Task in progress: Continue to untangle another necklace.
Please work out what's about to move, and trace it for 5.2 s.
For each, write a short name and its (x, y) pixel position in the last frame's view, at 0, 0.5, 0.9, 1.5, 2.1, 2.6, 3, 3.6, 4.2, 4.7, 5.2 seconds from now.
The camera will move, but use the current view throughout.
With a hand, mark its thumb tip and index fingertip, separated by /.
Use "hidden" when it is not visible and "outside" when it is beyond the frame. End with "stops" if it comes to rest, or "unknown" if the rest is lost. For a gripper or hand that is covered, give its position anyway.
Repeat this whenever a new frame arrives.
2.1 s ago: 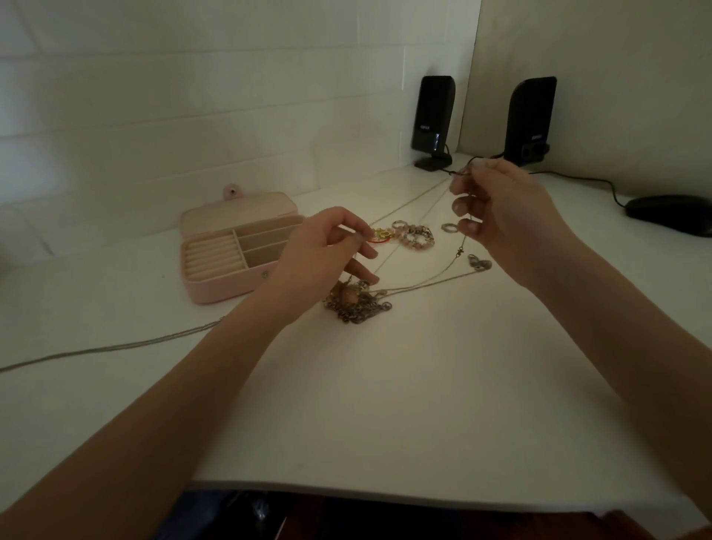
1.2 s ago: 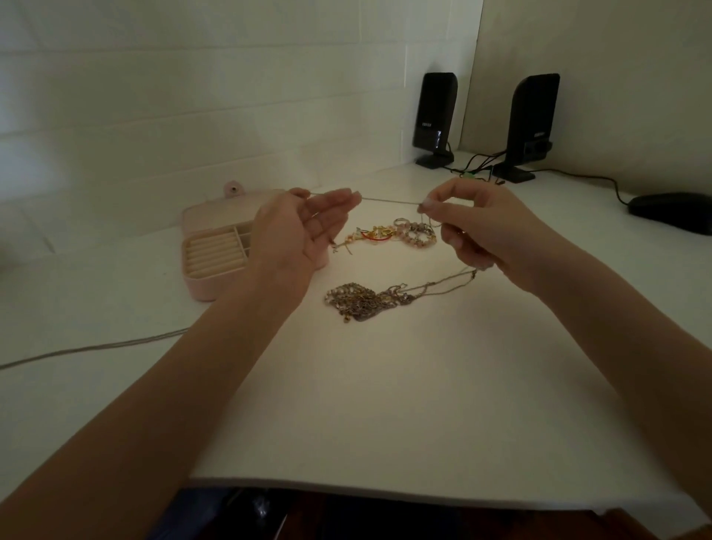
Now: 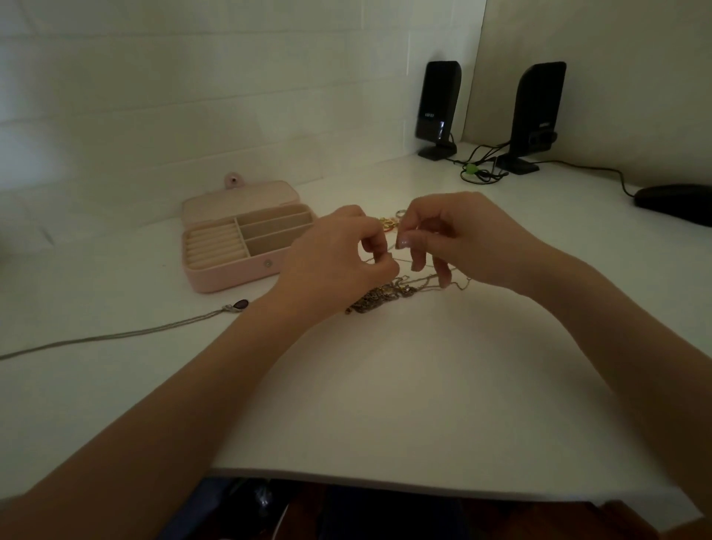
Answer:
thin chain necklace: (398, 256) (397, 239) (404, 215) (412, 193) (400, 194) (415, 139) (401, 242) (397, 201) (388, 262) (442, 190) (440, 217)
left hand: (393, 256)/(385, 259) (385, 239)/(377, 246) (384, 233)/(379, 230) (396, 225)/(391, 232) (326, 190)/(332, 219) (278, 83)/(302, 141) (292, 2)/(289, 88) (403, 11)/(384, 97) (323, 143)/(345, 184) (444, 210)/(463, 213) (402, 201)/(416, 226)
right hand: (399, 238)/(399, 246) (399, 208)/(400, 224) (413, 189)/(411, 203) (442, 161)/(436, 177) (473, 179)/(467, 188) (524, 153)/(517, 166) (490, 187)/(484, 199) (363, 285)/(346, 273) (406, 297)/(382, 269) (464, 140)/(447, 119) (526, 203)/(470, 206)

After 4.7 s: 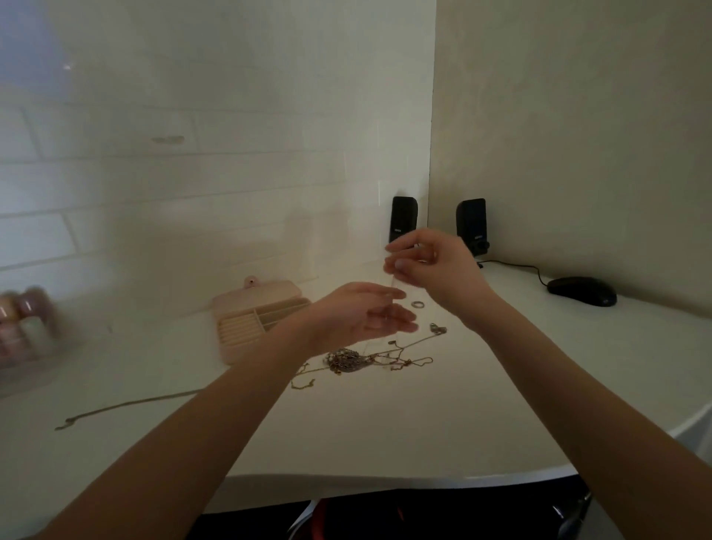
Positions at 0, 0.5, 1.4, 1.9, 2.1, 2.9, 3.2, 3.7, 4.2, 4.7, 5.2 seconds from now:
thin chain necklace: (393, 287) (395, 303) (378, 308) (386, 326) (386, 318) (416, 327) (425, 315) (417, 315) (407, 332) (401, 340) (398, 337)
left hand: (395, 299)/(409, 300) (371, 294)/(380, 309) (336, 302)/(335, 311) (334, 300)/(332, 318) (325, 287)/(330, 307) (412, 365)/(407, 349) (423, 331)/(429, 327) (406, 317)/(407, 323) (390, 325)/(391, 333) (381, 336)/(382, 339) (380, 322)/(378, 324)
right hand: (400, 261)/(390, 251) (446, 293)/(411, 296) (431, 303)/(422, 310) (426, 335)/(422, 343) (424, 331)/(419, 338) (434, 302)/(421, 308) (438, 299)/(425, 304) (440, 302)/(426, 307) (426, 325)/(418, 332) (422, 335)/(413, 339) (418, 340)/(409, 346)

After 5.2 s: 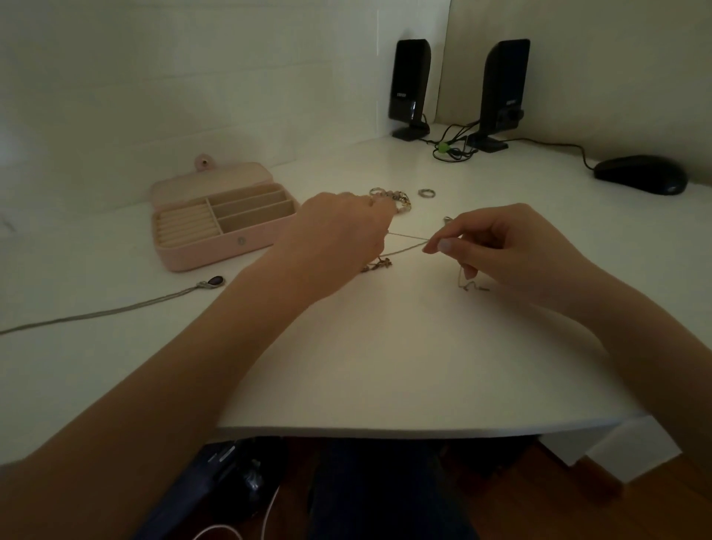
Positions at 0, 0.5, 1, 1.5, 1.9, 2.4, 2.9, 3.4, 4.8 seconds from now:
thin chain necklace: (406, 236) (405, 235) (408, 247) (402, 246) (403, 225) (409, 225) (417, 216) stops
left hand: (381, 214)/(377, 217) (381, 220)/(382, 230) (396, 230)/(397, 224) (413, 222)/(403, 216) (411, 217)/(403, 205) (397, 229)/(398, 209) (392, 219)/(408, 221) (431, 256)/(424, 256) (434, 257)/(423, 255)
right hand: (435, 240)/(423, 248) (436, 243)/(425, 252) (422, 280)/(414, 286) (424, 240)/(431, 245) (404, 223)/(401, 209) (426, 193)/(427, 196) (420, 198)/(421, 202) (423, 192)/(426, 201) (435, 179)/(438, 183)

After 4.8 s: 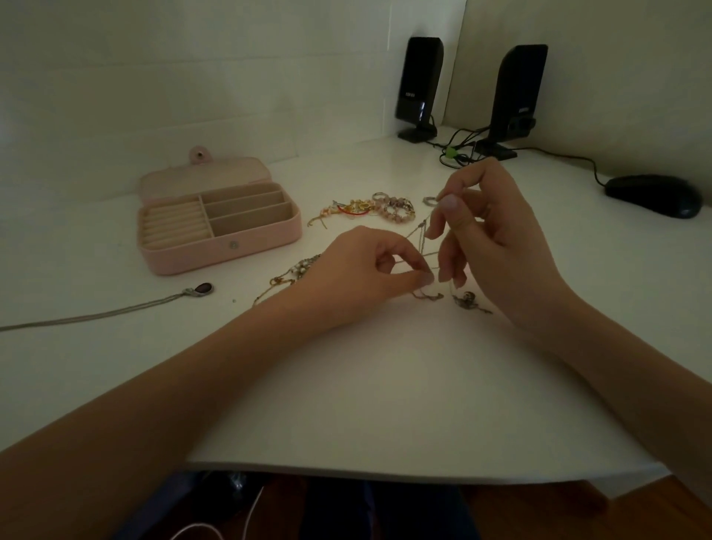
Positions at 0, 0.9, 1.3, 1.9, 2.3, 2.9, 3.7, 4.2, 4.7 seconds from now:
thin chain necklace: (423, 228) (404, 233) (414, 253) (408, 259) (417, 245) (422, 250) (413, 254) (412, 256) (408, 255)
left hand: (439, 276)/(427, 273) (380, 202)/(392, 224) (395, 212)/(410, 240) (403, 222)/(416, 253) (398, 221)/(414, 247) (405, 229)/(418, 239) (414, 241)/(412, 242) (418, 241)/(415, 243) (410, 237)/(408, 245)
right hand: (445, 194)/(449, 199) (419, 240)/(426, 248) (423, 253)/(427, 256) (403, 252)/(417, 246) (423, 241)/(422, 240) (428, 239)/(419, 242) (423, 239)/(422, 245) (422, 241)/(420, 241) (419, 233)/(410, 231)

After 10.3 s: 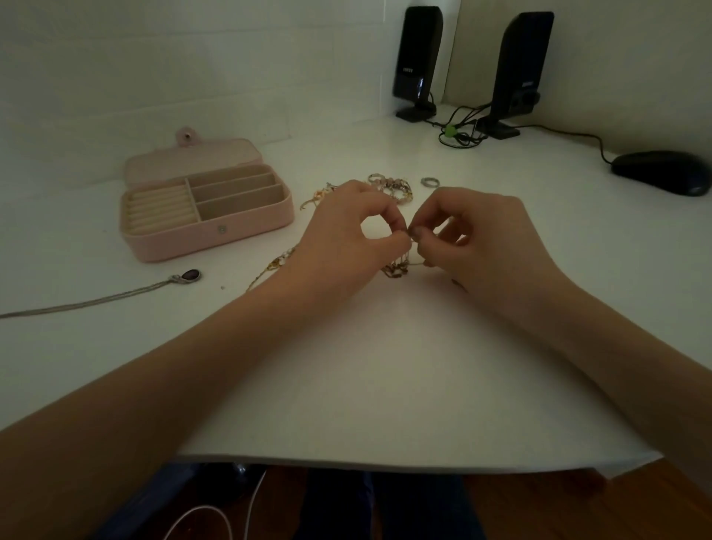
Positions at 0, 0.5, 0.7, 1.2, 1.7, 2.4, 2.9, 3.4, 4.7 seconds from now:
left hand: (410, 233)/(409, 230) (404, 228)/(406, 234) (402, 228)/(401, 240) (396, 218)/(395, 232) (412, 229)/(410, 221) (401, 231)/(402, 232) (399, 211)/(415, 221) (410, 229)/(408, 238) (411, 222)/(414, 226)
right hand: (416, 231)/(412, 234) (412, 231)/(413, 229) (413, 229)/(413, 227) (415, 221)/(414, 226) (415, 227)/(413, 227) (413, 234)/(416, 236) (424, 227)/(426, 232) (421, 234)/(423, 232) (428, 223)/(424, 225)

